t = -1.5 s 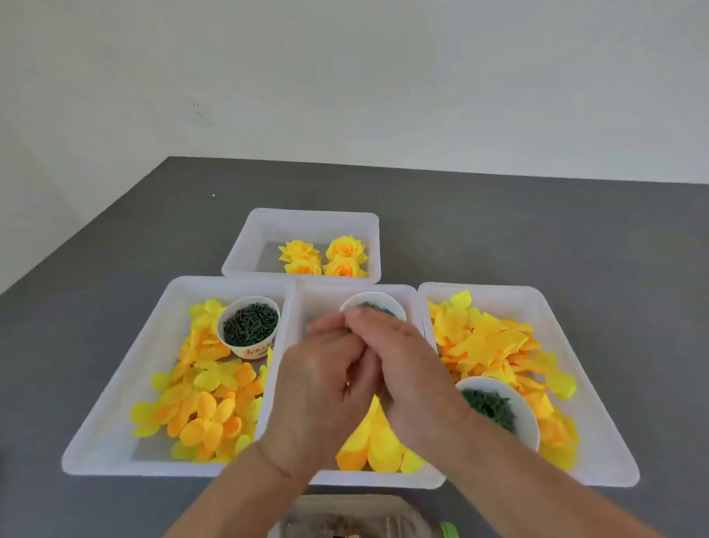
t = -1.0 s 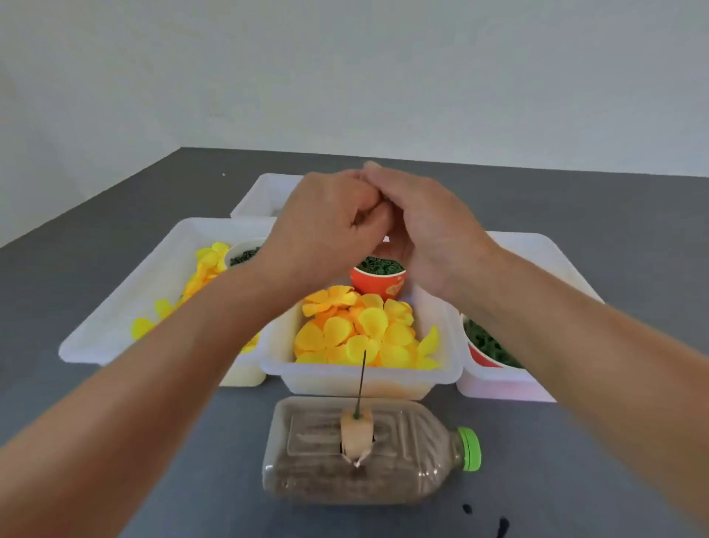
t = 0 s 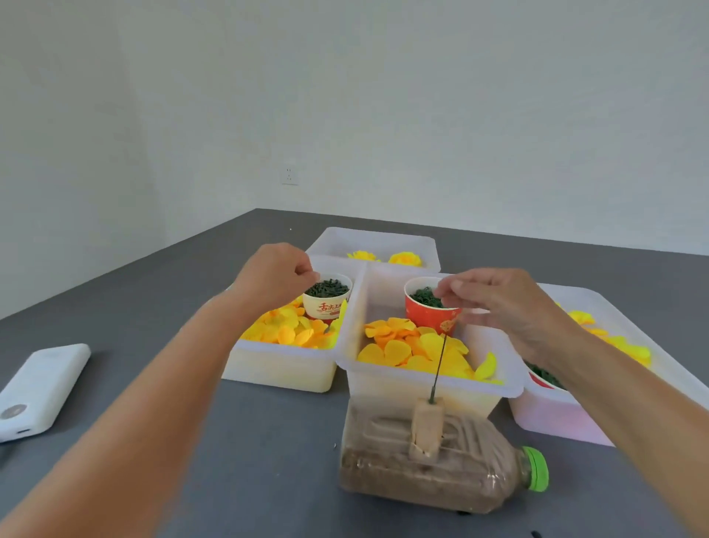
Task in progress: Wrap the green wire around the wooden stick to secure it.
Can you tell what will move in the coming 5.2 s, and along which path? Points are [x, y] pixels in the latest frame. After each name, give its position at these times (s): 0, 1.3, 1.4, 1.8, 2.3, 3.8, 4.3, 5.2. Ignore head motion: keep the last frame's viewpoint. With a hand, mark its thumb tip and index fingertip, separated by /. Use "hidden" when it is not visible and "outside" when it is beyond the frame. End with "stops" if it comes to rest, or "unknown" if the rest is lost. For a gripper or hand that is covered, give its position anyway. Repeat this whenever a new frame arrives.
small orange fabric petal stack: hidden hidden hidden hidden hidden [292, 310] [279, 319] [308, 289]
left hand: [315, 269]/[306, 280] [289, 320]/[292, 307] [289, 318]/[295, 318] [282, 320]/[283, 311] [285, 320]/[291, 315] [302, 297]/[296, 297] [264, 313]/[268, 313] [309, 280]/[310, 287]
right hand: [450, 284]/[437, 290] [325, 301]/[315, 304] [326, 302]/[314, 304] [316, 319]/[307, 319] [302, 347]/[295, 333] [309, 300]/[308, 305] [305, 342]/[301, 337] [318, 285]/[315, 281]

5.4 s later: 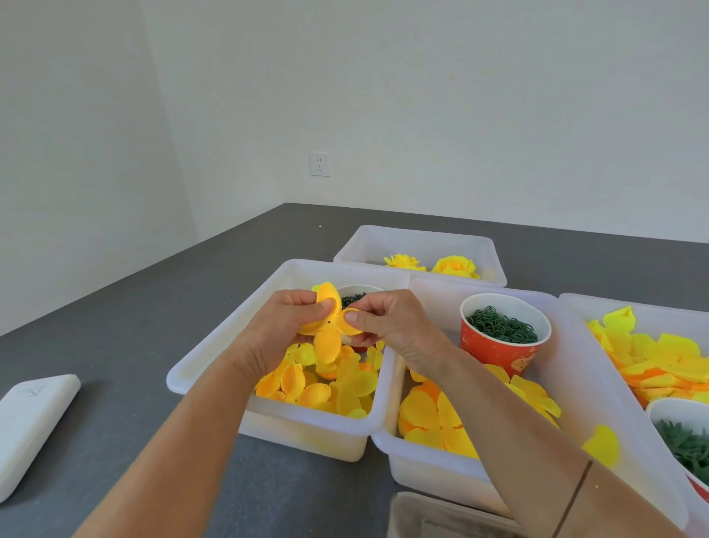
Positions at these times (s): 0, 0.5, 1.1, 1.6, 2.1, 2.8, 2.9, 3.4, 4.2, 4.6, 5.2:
small orange fabric petal stack: [329, 321] [334, 324] [347, 325] [359, 320] [358, 324] [359, 332] [360, 335] [349, 312] [346, 316] [353, 317] [337, 315]
left hand: [334, 301]/[341, 315] [345, 315]/[338, 315] [351, 298]/[346, 308] [354, 286]/[356, 305] [354, 300]/[358, 307] [355, 313]/[358, 315] [356, 317]/[353, 322] [343, 290]/[343, 297] [353, 300]/[357, 309] [351, 289]/[358, 296] [346, 290]/[355, 298]
right hand: [344, 316]/[341, 316] [342, 313]/[343, 312] [358, 307]/[355, 315] [367, 299]/[363, 308] [366, 303]/[360, 307] [363, 308]/[357, 309] [360, 311]/[358, 312] [363, 296]/[369, 303] [366, 294]/[361, 298] [361, 299]/[366, 316] [355, 298]/[348, 310]

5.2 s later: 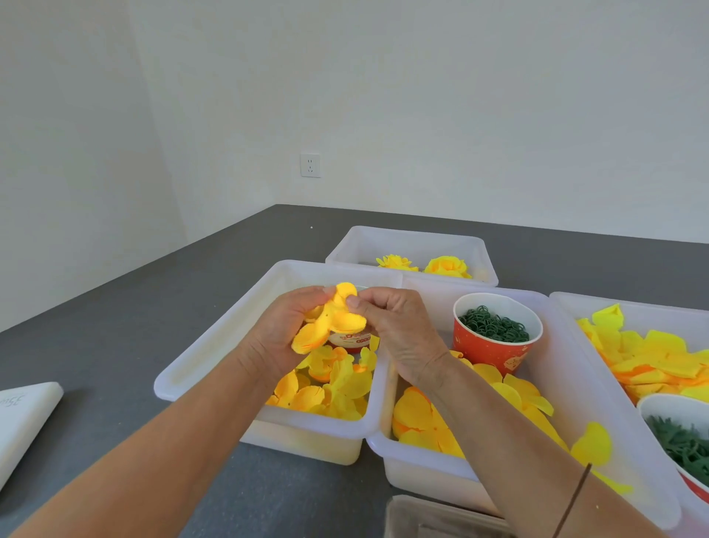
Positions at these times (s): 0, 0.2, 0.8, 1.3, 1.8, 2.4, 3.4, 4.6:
small orange fabric petal stack: [330, 316] [351, 321] [357, 337] [358, 316] [358, 342] [356, 319] [344, 312] [353, 330]
left hand: [338, 291]/[347, 299] [345, 293]/[354, 303] [356, 320]/[355, 327] [353, 296]/[360, 310] [361, 325]/[338, 335] [346, 299]/[346, 312] [343, 301]/[350, 308] [352, 312]/[356, 321]
right hand: [348, 299]/[341, 312] [364, 290]/[358, 305] [360, 306]/[361, 315] [357, 291]/[352, 301] [349, 307]/[350, 304] [347, 294]/[351, 295] [356, 295]/[349, 298] [356, 299]/[358, 304]

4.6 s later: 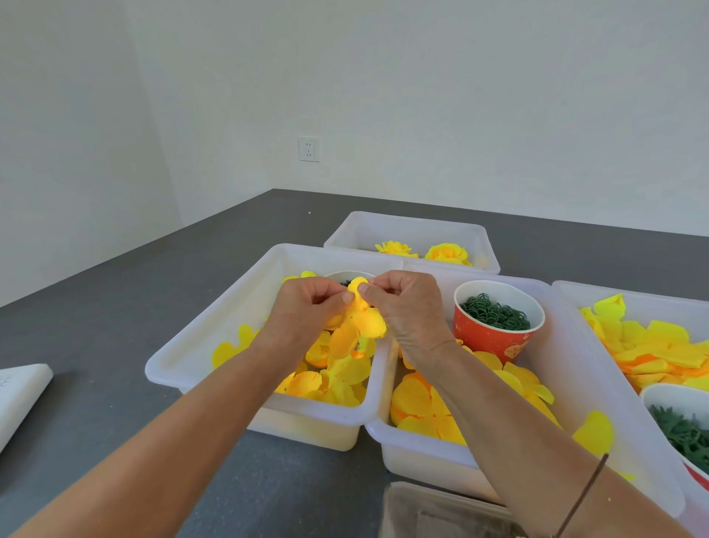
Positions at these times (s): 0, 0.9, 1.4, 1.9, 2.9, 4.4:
small orange fabric petal stack: [352, 315] [350, 317] [332, 297] [331, 295] [348, 306] [352, 315]
left hand: [351, 297]/[356, 306] [353, 290]/[348, 310] [341, 280]/[350, 293] [345, 283]/[345, 286] [352, 288]/[352, 283] [359, 297]/[354, 290]

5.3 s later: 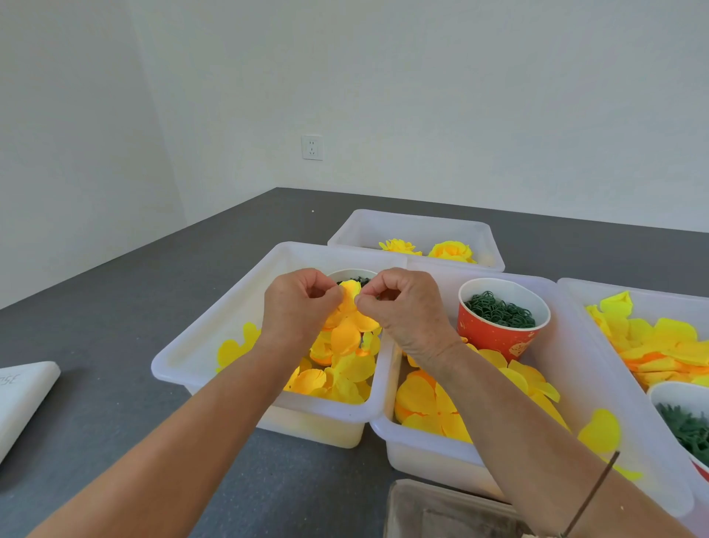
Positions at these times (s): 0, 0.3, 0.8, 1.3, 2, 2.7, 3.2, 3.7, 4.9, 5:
small orange fabric petal stack: [349, 315] [352, 319] [346, 312] [351, 309] [345, 311] [305, 292] [299, 288] [317, 284] [328, 287] [321, 288]
thin yellow five-petal fabric layer: hidden hidden hidden hidden [373, 299] [360, 287] [373, 281] [329, 345] hidden hidden
left hand: [338, 290]/[340, 295] [349, 292]/[352, 288] [341, 283]/[338, 286] [344, 286]/[348, 275] [322, 305]/[328, 292] [269, 304]/[279, 279] [262, 299]/[271, 277] [290, 274]/[294, 270] [296, 286]/[302, 286] [288, 287]/[294, 286]
right hand: [359, 302]/[357, 303] [365, 301]/[365, 300] [347, 309]/[357, 292] [353, 289]/[362, 299] [375, 297]/[388, 298] [377, 284]/[395, 287] [394, 279]/[407, 280] [336, 309]/[330, 300] [367, 279]/[371, 277] [367, 276]/[371, 276]

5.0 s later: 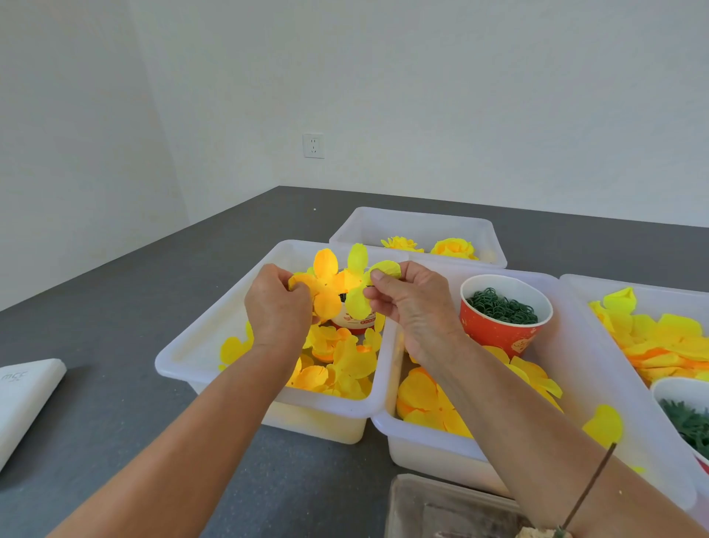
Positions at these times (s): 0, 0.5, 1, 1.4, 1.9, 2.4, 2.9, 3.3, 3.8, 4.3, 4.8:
small orange fabric petal stack: [322, 285] [313, 287] [299, 285] [306, 318] [310, 335] hidden hidden hidden hidden hidden hidden
thin yellow five-petal fabric layer: [364, 278] [366, 278] [378, 263] [334, 310] hidden hidden hidden hidden hidden hidden hidden
large yellow-orange fabric petal stack: hidden hidden hidden hidden hidden [449, 350] [447, 346] [446, 346] [465, 319] [476, 304] [485, 342]
left hand: [289, 285]/[296, 283] [276, 298]/[284, 288] [265, 294]/[268, 285] [273, 309]/[271, 303] [292, 318]/[288, 320] [309, 296]/[307, 284] [441, 312]/[451, 316] [444, 326]/[451, 331] [458, 305]/[429, 264] [468, 297]/[459, 306] [487, 321]/[471, 324]
right hand: [368, 273]/[372, 273] [375, 269]/[379, 270] [392, 261]/[394, 264] [341, 307]/[342, 304] [332, 328]/[327, 323] [466, 309]/[462, 313] [467, 364]/[460, 338] [468, 346]/[459, 348] [485, 326]/[493, 320] [488, 309]/[482, 309] [483, 309]/[487, 321]

